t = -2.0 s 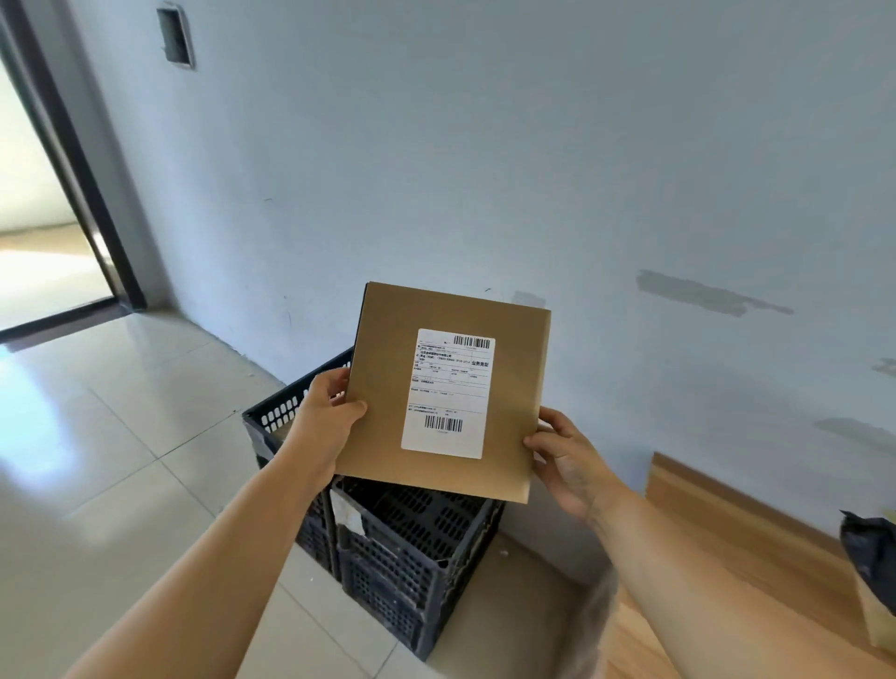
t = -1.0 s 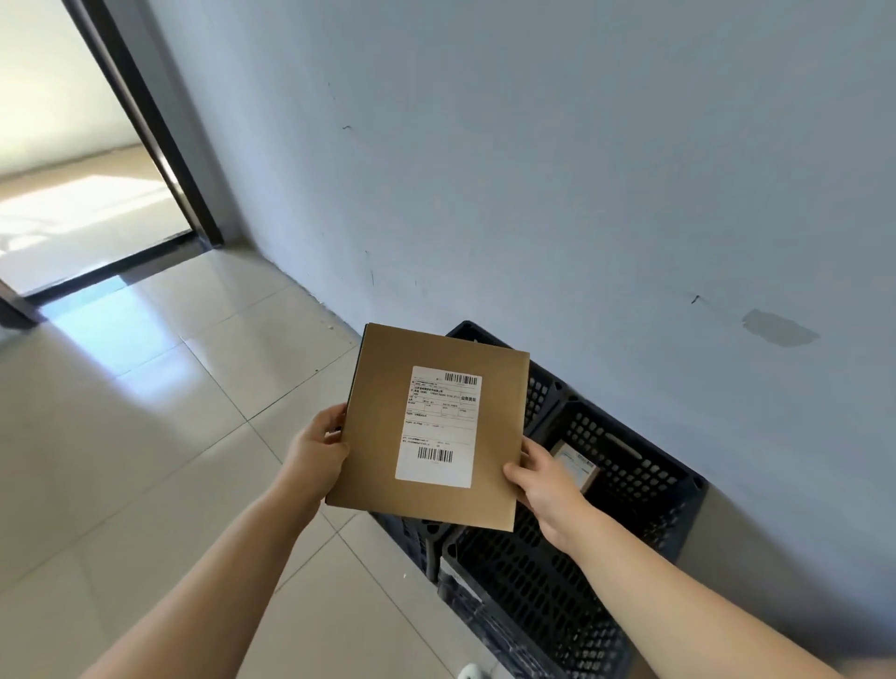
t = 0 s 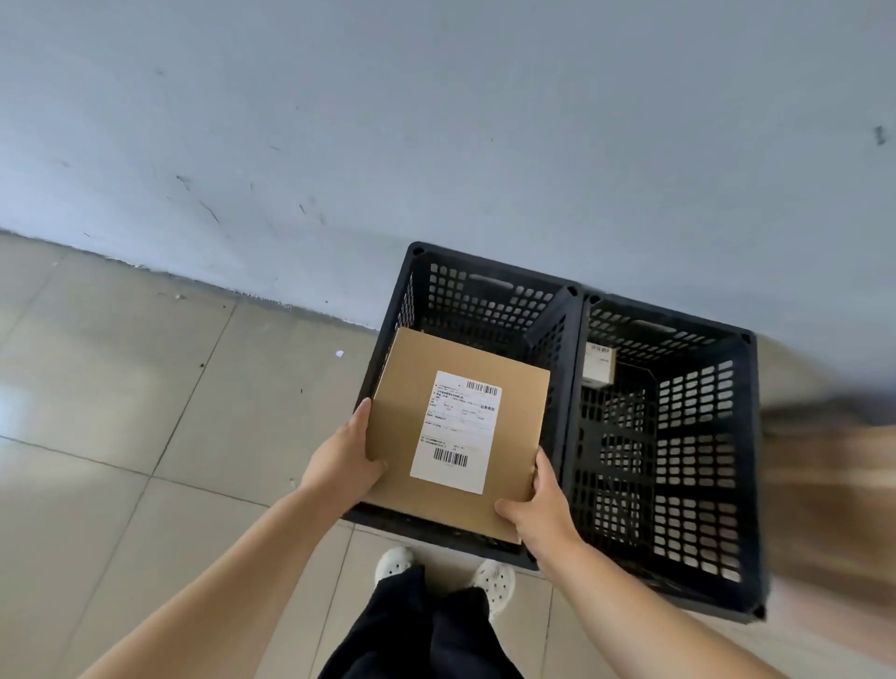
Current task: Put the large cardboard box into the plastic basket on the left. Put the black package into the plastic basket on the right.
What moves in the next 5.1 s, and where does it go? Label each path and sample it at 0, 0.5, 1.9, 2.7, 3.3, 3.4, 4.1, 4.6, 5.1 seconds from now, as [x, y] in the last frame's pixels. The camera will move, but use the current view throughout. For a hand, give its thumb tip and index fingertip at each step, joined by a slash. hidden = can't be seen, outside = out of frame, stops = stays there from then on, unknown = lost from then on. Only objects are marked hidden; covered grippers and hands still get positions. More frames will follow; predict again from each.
left hand: [378, 460]/[363, 394] [356, 480]/[388, 424] [472, 494]/[482, 466] outside outside outside outside outside outside
right hand: [498, 511]/[532, 449] [487, 510]/[499, 442] [568, 550]/[562, 504] outside outside outside outside outside outside

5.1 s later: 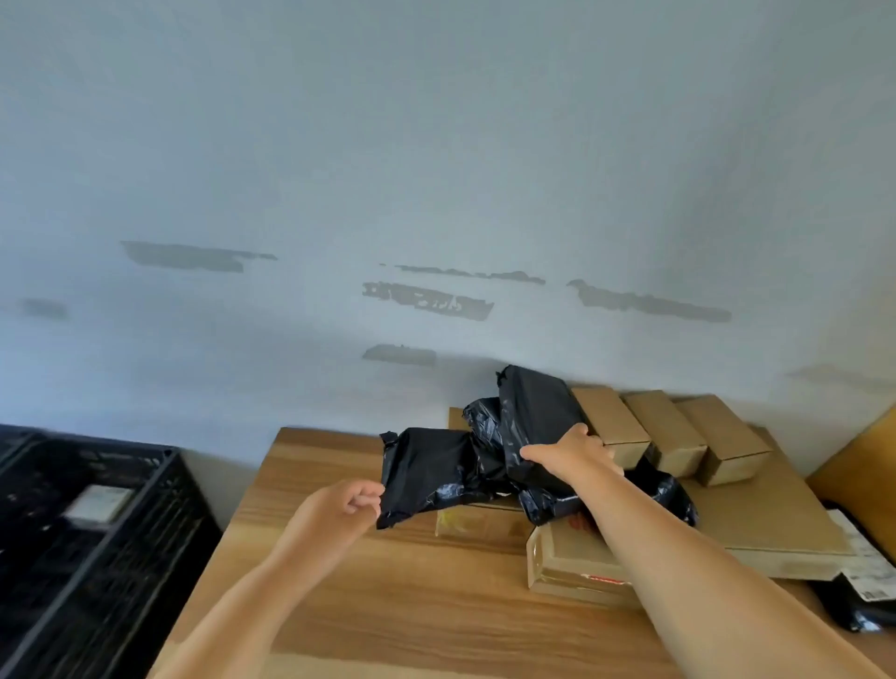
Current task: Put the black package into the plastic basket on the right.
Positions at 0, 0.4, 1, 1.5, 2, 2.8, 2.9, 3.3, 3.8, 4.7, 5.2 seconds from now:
black plastic package with white label: [542, 420] [517, 392] [440, 309] [411, 303] [440, 308] [438, 285] [430, 267] [449, 269] [458, 292] [119, 446] outside
left hand: [374, 504]/[386, 484] [393, 475]/[404, 447] [409, 357]/[401, 345] [380, 362]/[359, 315] [363, 365]/[365, 287] [390, 328]/[384, 324] [384, 335]/[369, 312] [385, 364]/[372, 310] [398, 385]/[389, 334] outside outside
right hand: [524, 448]/[586, 427] [510, 440]/[571, 398] [405, 401]/[499, 331] [478, 306]/[512, 251] [481, 330]/[483, 239] [465, 382]/[478, 326] [427, 423]/[479, 326] [466, 347]/[489, 312] [476, 373]/[505, 336] [87, 538]/[127, 485] outside

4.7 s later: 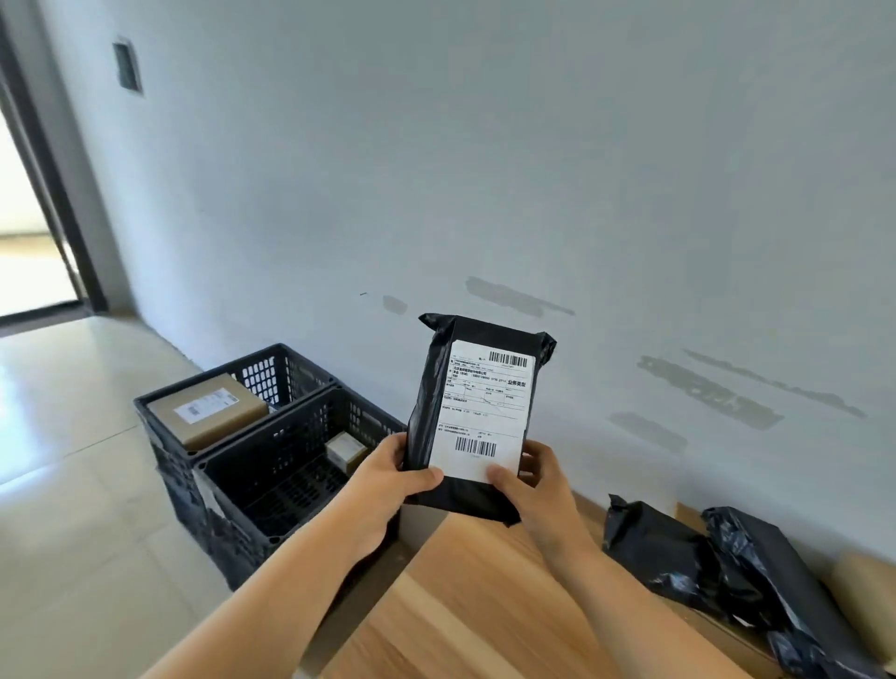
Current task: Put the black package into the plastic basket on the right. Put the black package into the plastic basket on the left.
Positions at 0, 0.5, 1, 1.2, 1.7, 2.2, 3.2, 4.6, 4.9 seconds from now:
black plastic package with white label: [479, 416] [165, 406] [189, 393] [217, 370] [256, 385] [271, 408] [302, 455] [267, 370] [267, 370]
left hand: [440, 477]/[430, 442] [152, 455]/[155, 439] [170, 422]/[169, 415] [198, 391]/[196, 385] [224, 395]/[229, 398] [248, 415]/[265, 411] [275, 488]/[295, 472] [303, 384]/[317, 386] [316, 389]/[331, 393]
right hand: [491, 465]/[509, 443] [201, 452]/[228, 425] [222, 424]/[244, 418] [241, 403]/[259, 401] [267, 416]/[281, 422] [274, 446]/[287, 457] [300, 482]/[306, 479] [314, 404]/[315, 403] [327, 408]/[331, 406]

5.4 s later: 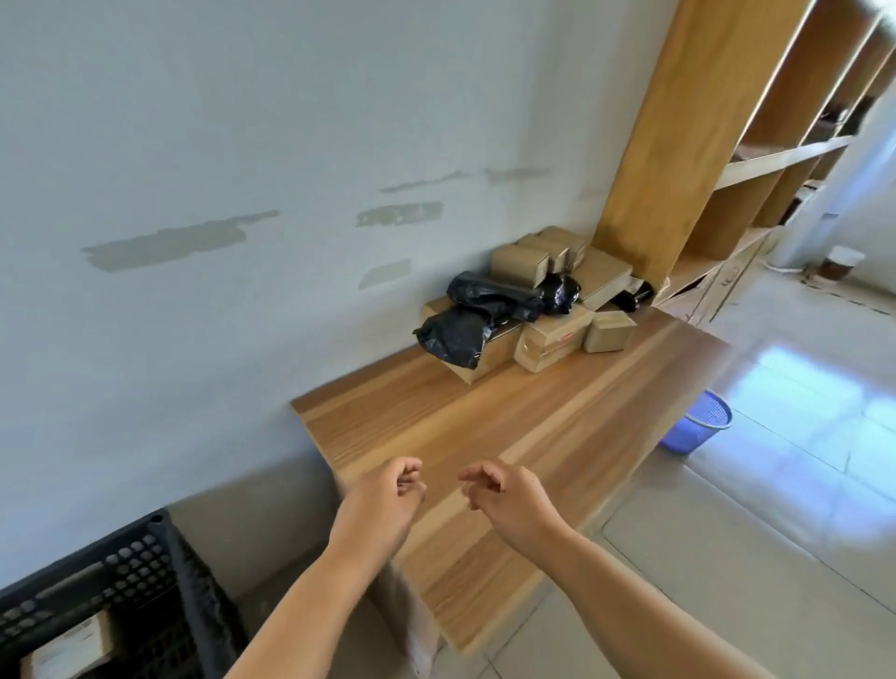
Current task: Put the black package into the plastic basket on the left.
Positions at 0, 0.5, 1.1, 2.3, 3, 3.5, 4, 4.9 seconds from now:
black plastic package with white label: [494, 295] [494, 295] [494, 295] [494, 300] [515, 201] [521, 165] [532, 175] [532, 169]
left hand: [423, 477]/[424, 456] [549, 413]/[548, 402] [535, 323]/[532, 317] [536, 285]/[526, 307] [567, 211]/[547, 197] [564, 177]/[559, 144] [577, 141]/[576, 131] [580, 185]/[579, 135]
right hand: [473, 491]/[455, 482] [607, 425]/[592, 416] [584, 324]/[570, 319] [552, 283]/[538, 276] [575, 187]/[565, 190] [589, 170]/[581, 147] [595, 156]/[582, 133] [597, 161]/[583, 137]

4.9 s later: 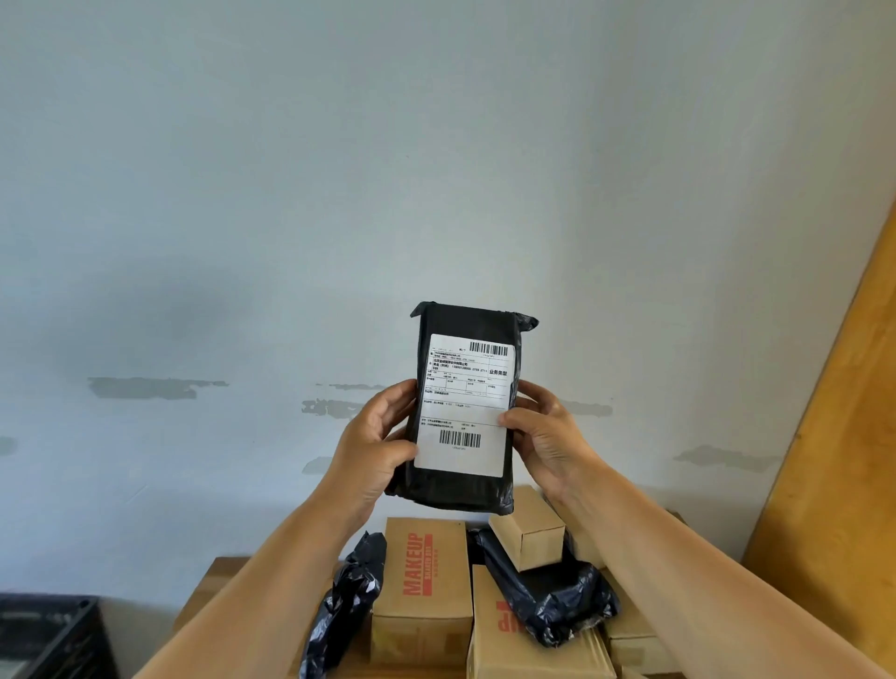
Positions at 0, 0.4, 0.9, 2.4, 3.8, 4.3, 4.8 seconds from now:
black plastic package with white label: [463, 407] [471, 411] [439, 478] outside outside outside outside
left hand: [413, 455]/[421, 386] [428, 447]/[428, 390] [412, 504]/[404, 482] unknown
right hand: [494, 426]/[505, 386] [501, 427]/[512, 385] [466, 483]/[465, 441] outside outside outside outside

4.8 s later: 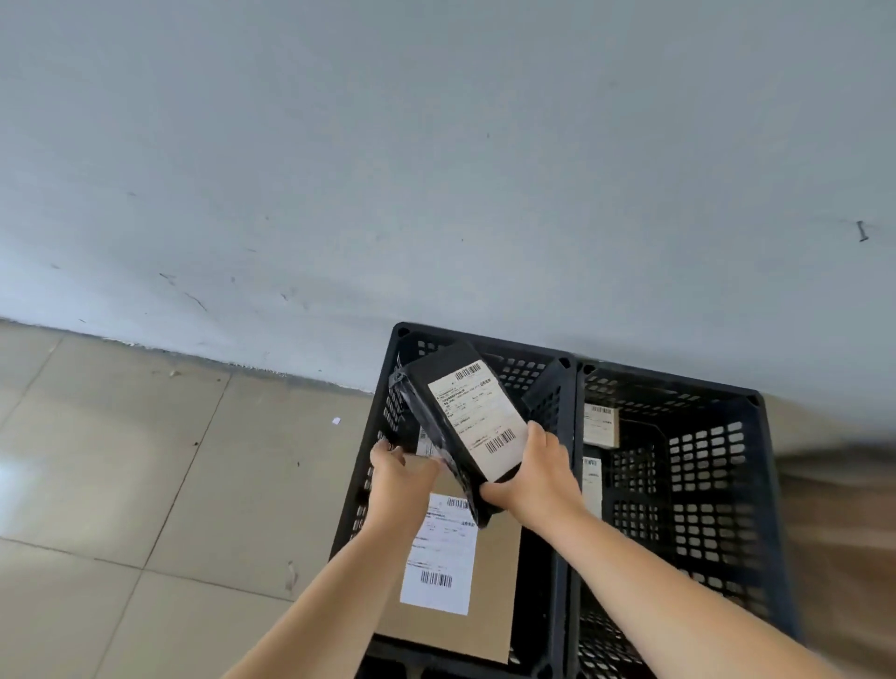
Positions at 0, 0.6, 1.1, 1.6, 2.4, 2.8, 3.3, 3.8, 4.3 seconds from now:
black plastic package with white label: [469, 424] [449, 414] [450, 437] [453, 435] [457, 444] [457, 444] [457, 444] hidden hidden
left hand: [430, 460]/[385, 436] [412, 419]/[423, 389] [409, 433]/[432, 397] [409, 430]/[432, 402] [400, 390]/[415, 373] [490, 473]/[514, 447] outside unknown
right hand: [480, 484]/[527, 420] [485, 443]/[474, 384] [487, 447]/[469, 406] [500, 433]/[480, 391] [526, 427]/[530, 366] [644, 537]/[650, 447] outside unknown

